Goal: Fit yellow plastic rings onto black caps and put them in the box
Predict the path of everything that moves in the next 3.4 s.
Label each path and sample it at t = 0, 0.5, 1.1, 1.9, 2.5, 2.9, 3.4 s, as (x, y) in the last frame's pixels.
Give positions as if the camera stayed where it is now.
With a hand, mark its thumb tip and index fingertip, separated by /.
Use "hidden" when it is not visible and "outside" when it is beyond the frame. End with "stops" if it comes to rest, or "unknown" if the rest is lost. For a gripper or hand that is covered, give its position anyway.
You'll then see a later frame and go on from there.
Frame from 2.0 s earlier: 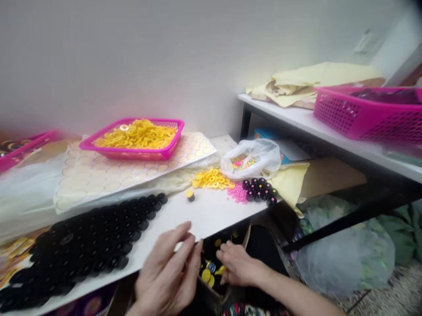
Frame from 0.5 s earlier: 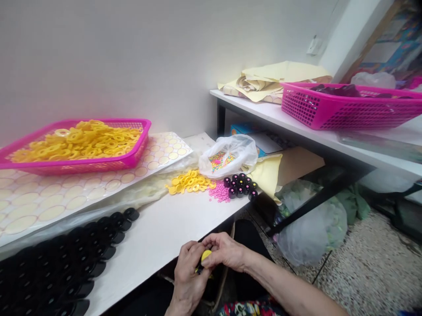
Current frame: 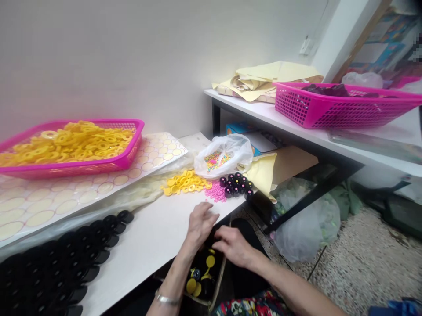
black round cap: (229, 191) (228, 190) (200, 200) (197, 182) (205, 164) stops
left hand: (217, 215)/(215, 207) (232, 193)/(229, 191) (201, 204)/(197, 198) (200, 186)/(200, 180) (209, 168)/(210, 164) (211, 169)/(211, 164) (212, 170)/(211, 164)
right hand: (214, 246)/(215, 246) (247, 198)/(255, 196) (230, 175)/(229, 179) (212, 164)/(209, 166) (211, 159)/(209, 158) (213, 161)/(210, 162) (212, 161)/(209, 164)

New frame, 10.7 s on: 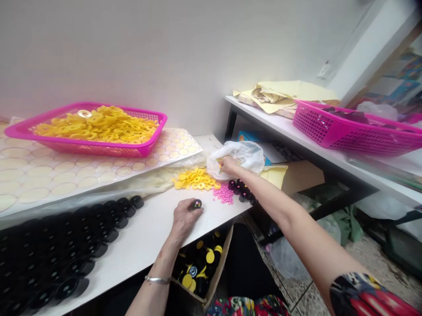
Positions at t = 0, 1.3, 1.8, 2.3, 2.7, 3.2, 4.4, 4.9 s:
yellow plastic ring with lid: hidden hidden hidden (203, 221) (202, 233) (198, 203) stops
right hand: (224, 168)/(223, 168) (212, 182)/(209, 178) (211, 182)/(208, 183) (202, 228)/(205, 228) (204, 237)/(204, 239) (197, 208)/(199, 205) (197, 202)/(195, 202) (196, 198)/(196, 204)

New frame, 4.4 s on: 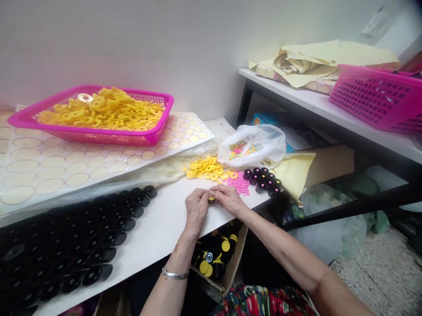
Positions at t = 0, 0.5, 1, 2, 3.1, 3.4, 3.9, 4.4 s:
black round cap: (211, 198) (213, 198) (211, 200) (212, 201) (246, 248) (251, 256) (243, 248) (244, 247)
yellow plastic ring with lid: (211, 197) (213, 197) (211, 198) (212, 200) (248, 248) (253, 255) (245, 247) (245, 247)
left hand: (209, 191)/(211, 194) (209, 192)/(211, 194) (210, 192)/(211, 193) (212, 192)/(212, 194) (260, 260)/(257, 242) (265, 271)/(262, 253) (258, 266)/(254, 243) (259, 260)/(255, 241)
right hand: (210, 194)/(208, 193) (209, 189)/(209, 195) (209, 188)/(210, 195) (209, 192)/(210, 196) (248, 269)/(241, 244) (252, 273)/(245, 249) (254, 244)/(241, 242) (246, 245)/(235, 238)

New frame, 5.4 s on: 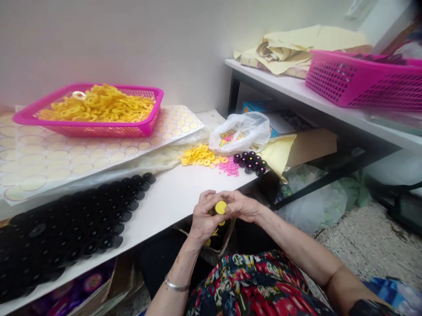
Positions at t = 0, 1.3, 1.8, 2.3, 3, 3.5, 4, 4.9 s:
black round cap: (221, 209) (255, 198) (219, 216) (223, 218) hidden hidden hidden hidden
yellow plastic ring with lid: (221, 207) (256, 197) (219, 214) (223, 217) hidden hidden hidden hidden
black round cap: (248, 169) (248, 169) (248, 169) (248, 169) (248, 169) (241, 165) (219, 148) (219, 140)
left hand: (231, 213)/(226, 200) (180, 207)/(174, 205) (219, 221)/(217, 207) (193, 192)/(188, 190) (244, 173)/(242, 170) (244, 168)/(241, 167) (223, 152)/(223, 148) (222, 143)/(221, 138)
right hand: (225, 211)/(216, 201) (249, 203)/(245, 191) (217, 222)/(216, 207) (223, 223)/(222, 213) (264, 174)/(271, 169) (263, 174)/(266, 170) (224, 137)/(225, 137) (225, 136)/(223, 134)

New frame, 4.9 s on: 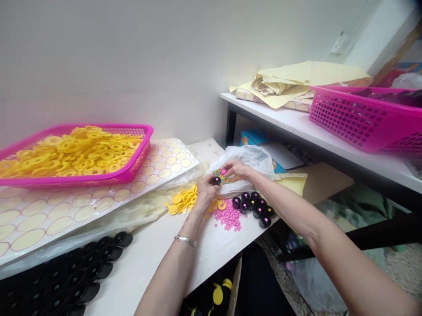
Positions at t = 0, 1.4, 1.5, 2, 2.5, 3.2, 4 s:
black round cap: (216, 181) (212, 183) (211, 184) (215, 181) (215, 181) (217, 182) (199, 236)
left hand: (219, 186)/(218, 179) (215, 190)/(217, 181) (215, 190)/(217, 182) (217, 188)/(220, 182) (218, 187)/(222, 181) (221, 186)/(222, 181) (200, 245)/(204, 233)
right hand: (223, 175)/(221, 172) (226, 179)/(223, 179) (226, 179)/(223, 180) (226, 178)/(222, 179) (226, 177)/(221, 180) (221, 177)/(219, 179) (223, 213)/(222, 215)

